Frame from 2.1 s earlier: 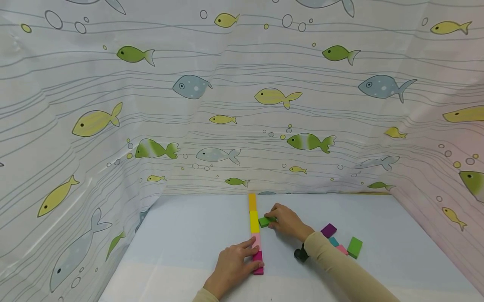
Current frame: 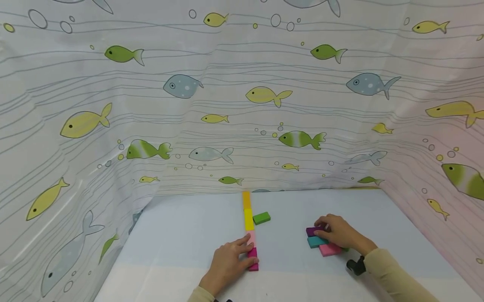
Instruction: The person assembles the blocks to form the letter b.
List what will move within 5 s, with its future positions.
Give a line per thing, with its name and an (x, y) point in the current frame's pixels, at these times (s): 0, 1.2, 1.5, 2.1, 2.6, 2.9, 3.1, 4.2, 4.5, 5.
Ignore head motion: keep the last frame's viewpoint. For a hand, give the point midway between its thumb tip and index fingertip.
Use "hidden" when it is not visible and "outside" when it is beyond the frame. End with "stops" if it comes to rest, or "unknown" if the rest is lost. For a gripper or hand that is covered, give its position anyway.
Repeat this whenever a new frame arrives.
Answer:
purple block: (315, 231) (283, 218) (280, 217) stops
teal block: (316, 242) (316, 242) (316, 242) (316, 242) (316, 242) (316, 242) (316, 242) (307, 236) (302, 233) (295, 228)
right hand: (311, 231) (281, 218) (279, 218) (277, 218) (276, 217) (278, 218) (283, 219) (314, 241) (309, 239) (300, 235)

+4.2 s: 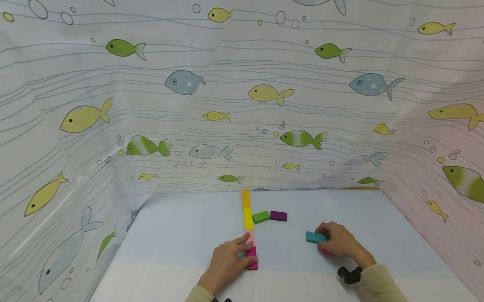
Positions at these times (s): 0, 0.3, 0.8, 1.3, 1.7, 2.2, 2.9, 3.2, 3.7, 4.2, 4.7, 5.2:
teal block: (315, 237) (310, 234) (303, 229) (296, 227) (296, 226) stops
right hand: (314, 241) (309, 238) (300, 235) (294, 232) (293, 231) (291, 229) (291, 229) (291, 229) (289, 221) (282, 216) stops

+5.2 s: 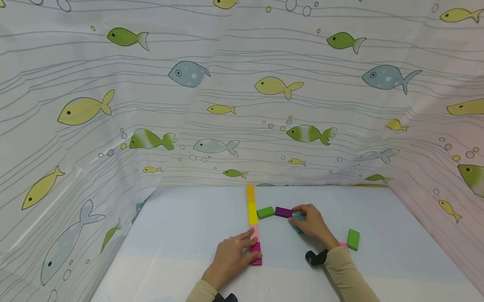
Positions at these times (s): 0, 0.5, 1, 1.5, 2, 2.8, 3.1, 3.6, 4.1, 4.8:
pink block: (343, 246) (343, 246) (343, 246) (343, 246) (343, 246) (343, 246) (340, 253) (321, 260) (298, 256) (280, 257)
green block: (353, 239) (353, 239) (353, 239) (353, 239) (353, 239) (355, 246) (350, 248) (352, 253) (354, 258) (354, 258)
right hand: (287, 216) (291, 219) (294, 226) (294, 227) (302, 222) (338, 247) (331, 252) (313, 256) (293, 255) (276, 257)

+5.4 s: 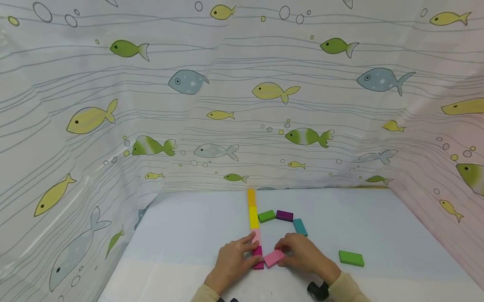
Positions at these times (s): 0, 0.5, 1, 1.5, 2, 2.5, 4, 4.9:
green block: (351, 258) (351, 258) (351, 258) (351, 258) (345, 255) (332, 252) (292, 245) (289, 244)
right hand: (271, 259) (271, 259) (290, 242) (339, 239) (342, 261) (328, 256) (287, 250) (285, 250)

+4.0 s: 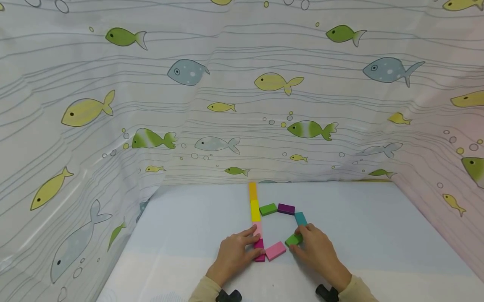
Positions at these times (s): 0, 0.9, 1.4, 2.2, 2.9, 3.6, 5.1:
right hand: (289, 244) (286, 244) (285, 245) (274, 250) (275, 250) (278, 249) (297, 222)

